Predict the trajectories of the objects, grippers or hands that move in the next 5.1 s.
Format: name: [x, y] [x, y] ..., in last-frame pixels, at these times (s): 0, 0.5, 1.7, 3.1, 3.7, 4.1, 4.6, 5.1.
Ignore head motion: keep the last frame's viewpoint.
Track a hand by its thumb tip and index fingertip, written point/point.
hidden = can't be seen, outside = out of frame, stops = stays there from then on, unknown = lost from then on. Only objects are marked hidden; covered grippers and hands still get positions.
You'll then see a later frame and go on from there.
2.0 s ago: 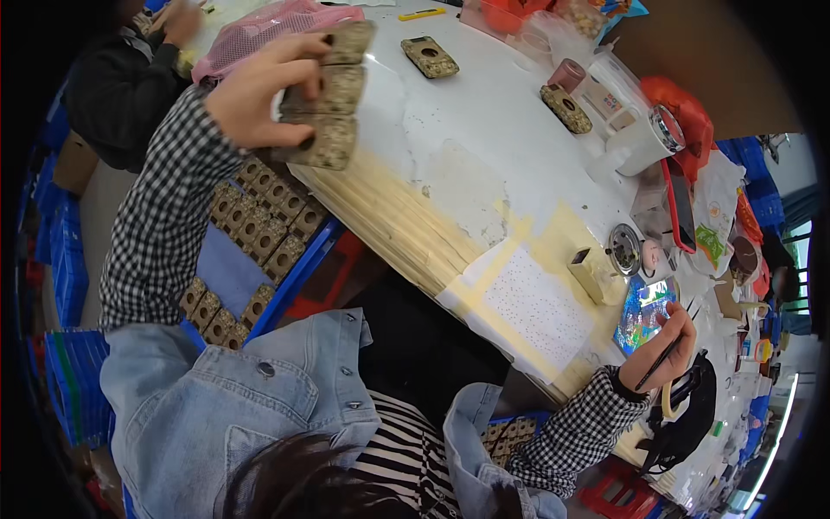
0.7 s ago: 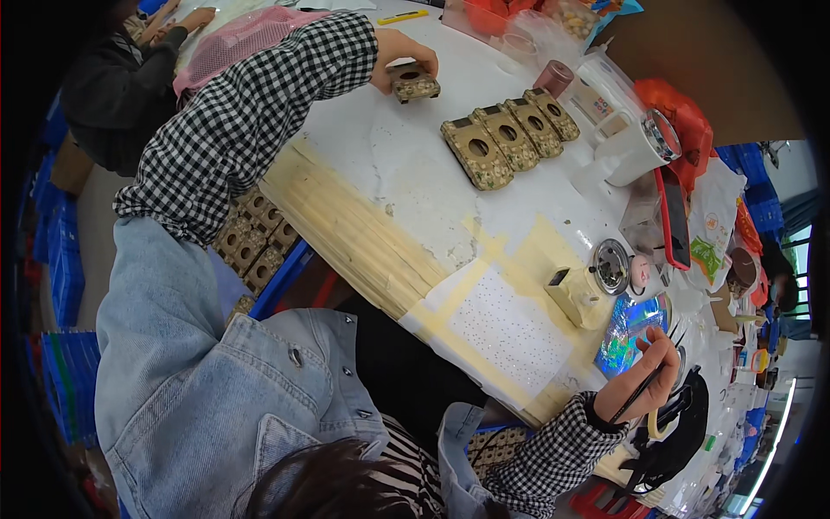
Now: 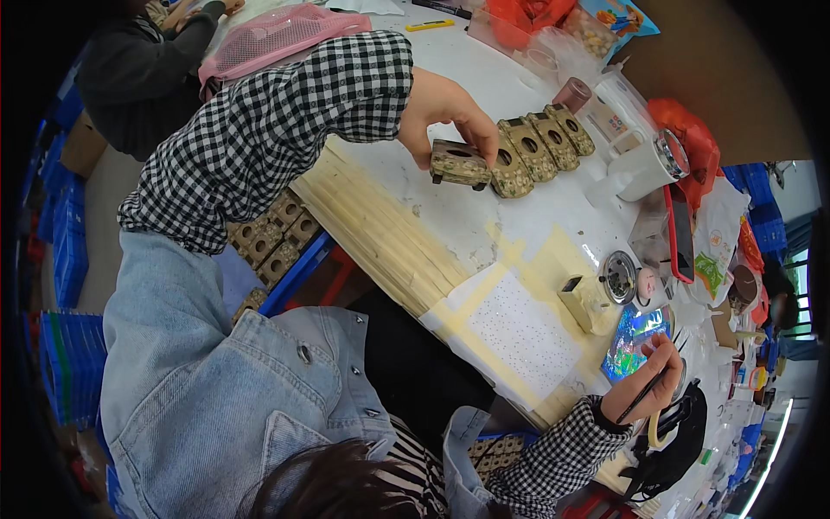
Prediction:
camouflage toy tank shell: [510, 169] [510, 169] [510, 169] [610, 285] [596, 214] [560, 217] [564, 237] [575, 264]
camouflage toy tank shell: [460, 165] [363, 157] hidden hidden hidden hidden hidden hidden
black tweezers: [650, 384] [652, 395] [657, 386] [642, 369] [658, 349] [618, 349] [623, 355] [646, 352]
thin glue applicator stick: hidden hidden hidden hidden hidden [613, 307] [614, 309] [632, 298]
left hand: [424, 171]/[492, 168] [324, 186]/[375, 141] [246, 263]/[236, 252] [580, 288]/[647, 245] [609, 188]/[624, 200] [573, 190]/[592, 200] [580, 214]/[595, 219] [590, 241]/[605, 240]
right hand: [668, 348]/[661, 340] [671, 350]/[665, 341] [675, 344]/[669, 335] [593, 326]/[649, 339] [648, 302]/[659, 302] [605, 318]/[623, 304] [612, 320]/[629, 313] [627, 306]/[642, 299]

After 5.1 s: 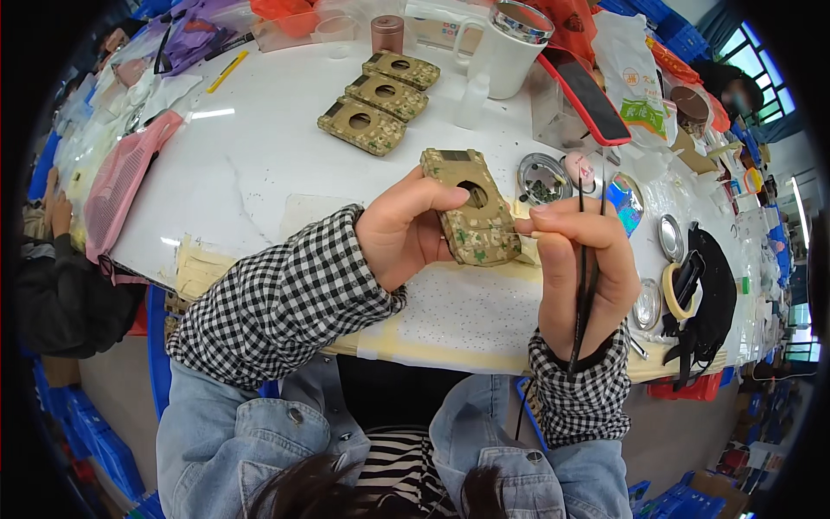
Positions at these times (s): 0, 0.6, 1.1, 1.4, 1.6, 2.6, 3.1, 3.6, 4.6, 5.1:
camouflage toy tank shell: [472, 206] [476, 209] [479, 211] [473, 204] [468, 198] [485, 181] stops
black tweezers: [586, 279] [579, 276] [581, 273] [621, 282] [594, 271] [530, 307] [525, 300] stops
thin glue applicator stick: [528, 234] [521, 235] [521, 236] [565, 230] [549, 227] [536, 243] stops
right hand: [536, 236]/[549, 221] [525, 237]/[540, 225] [535, 234]/[547, 223] [591, 230]/[594, 225] [569, 233]/[581, 227] [490, 315]/[491, 304] [488, 306]/[492, 301] stops

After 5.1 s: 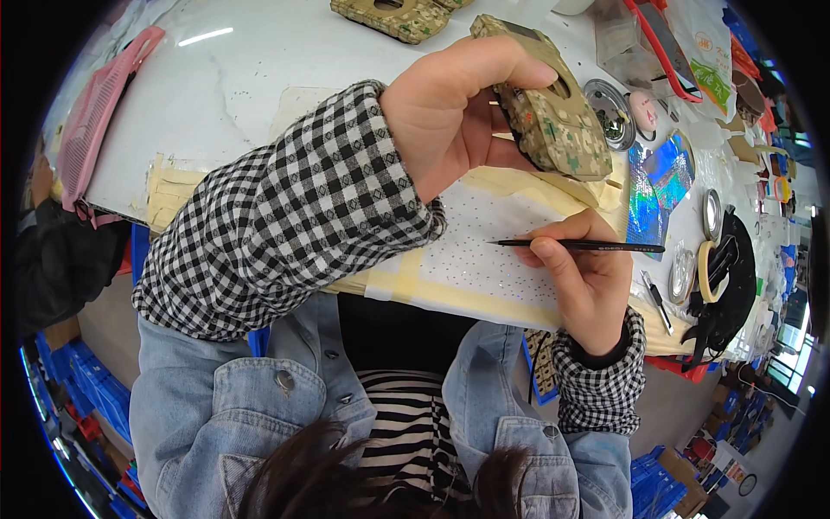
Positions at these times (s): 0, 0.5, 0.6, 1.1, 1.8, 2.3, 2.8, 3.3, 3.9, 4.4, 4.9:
black tweezers: [580, 245] [579, 246] [579, 246] [582, 246] [737, 207] [718, 212] stops
left hand: [537, 58]/[561, 78] [540, 60]/[560, 78] [541, 59]/[561, 78] [538, 57]/[559, 76] [564, 71]/[544, 45] [559, 75]/[538, 58] unknown
right hand: [535, 243]/[539, 240] [535, 244]/[539, 241] [535, 243]/[539, 240] [538, 243]/[540, 241] [724, 175]/[698, 170] [675, 173]/[671, 165] stops

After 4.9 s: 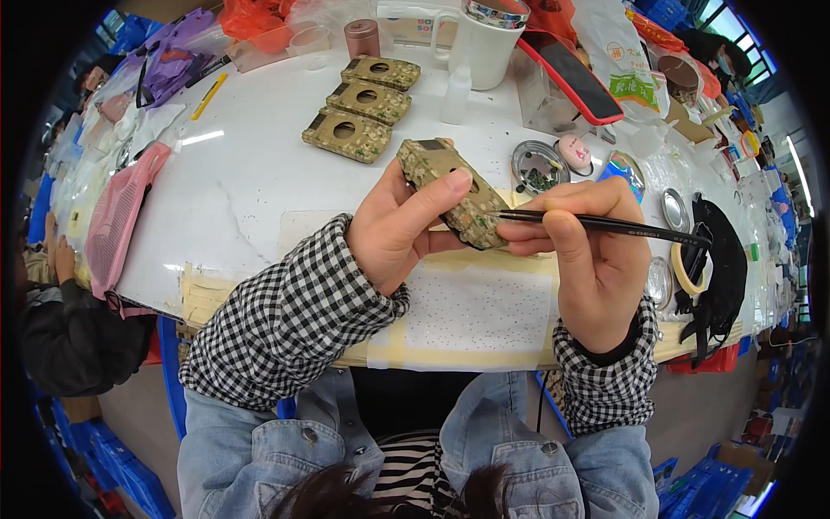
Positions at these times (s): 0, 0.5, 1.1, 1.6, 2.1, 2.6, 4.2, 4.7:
black tweezers: [604, 224] [593, 264] [607, 264] [608, 271] [595, 300] [600, 297] [596, 285] [597, 285]
left hand: [453, 169]/[460, 153] [441, 156]/[477, 158] [435, 149]/[472, 144] [429, 148]/[477, 151] [440, 158]/[449, 137] [447, 165]/[445, 145] stops
right hand: [549, 213]/[552, 209] [521, 247]/[543, 222] [550, 257]/[577, 226] [580, 241]/[583, 223] [515, 285]/[539, 204] [521, 262]/[520, 210] [521, 251]/[516, 209] unknown

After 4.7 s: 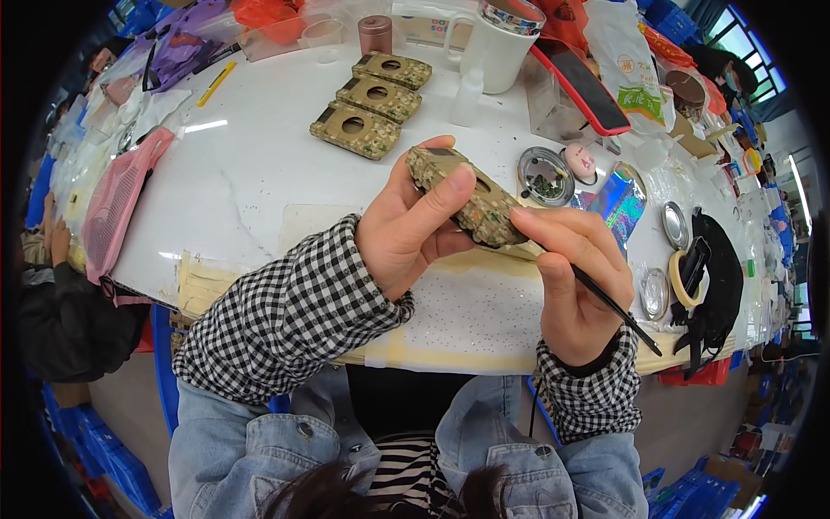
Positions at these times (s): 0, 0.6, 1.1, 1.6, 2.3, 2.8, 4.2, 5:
camouflage toy tank shell: [469, 197] [469, 197] [469, 198] [472, 195] [478, 191] [475, 193] [475, 194] [484, 183]
black tweezers: [600, 293] [601, 293] [603, 292] [603, 292] [617, 295] [588, 295] [587, 292] [609, 282]

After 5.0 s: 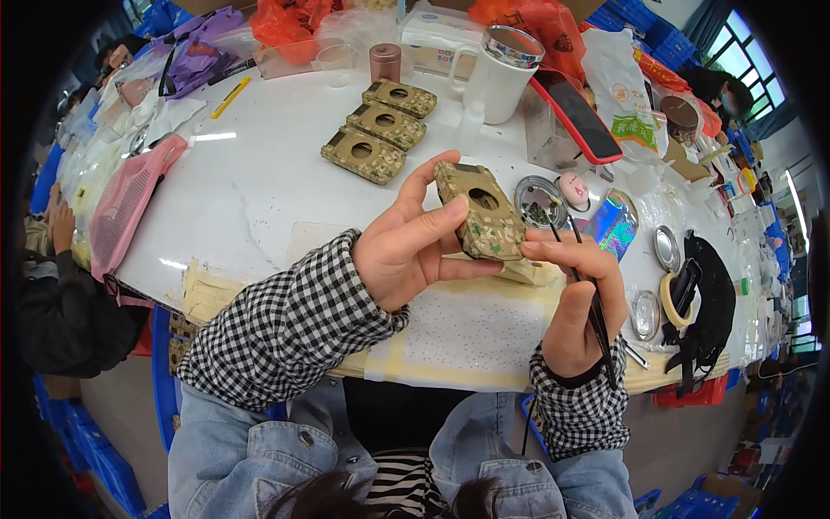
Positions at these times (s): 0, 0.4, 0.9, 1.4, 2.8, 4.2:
camouflage toy tank shell: [481, 210] [471, 211] [471, 223] [478, 235] hidden [480, 228]
black tweezers: [593, 301] [616, 306] [567, 305] [620, 298] [580, 285] [614, 305]
thin glue applicator stick: hidden [536, 265] [535, 261] [557, 244] [525, 243] [562, 254]
left hand: [460, 195]/[459, 160] [441, 186]/[457, 170] [444, 194]/[462, 183] [455, 204]/[474, 193] unknown
right hand: [571, 284]/[549, 245] [590, 269]/[586, 255] [540, 273]/[550, 256] [575, 250]/[590, 234] [539, 239]/[544, 232] [580, 257]/[591, 246]

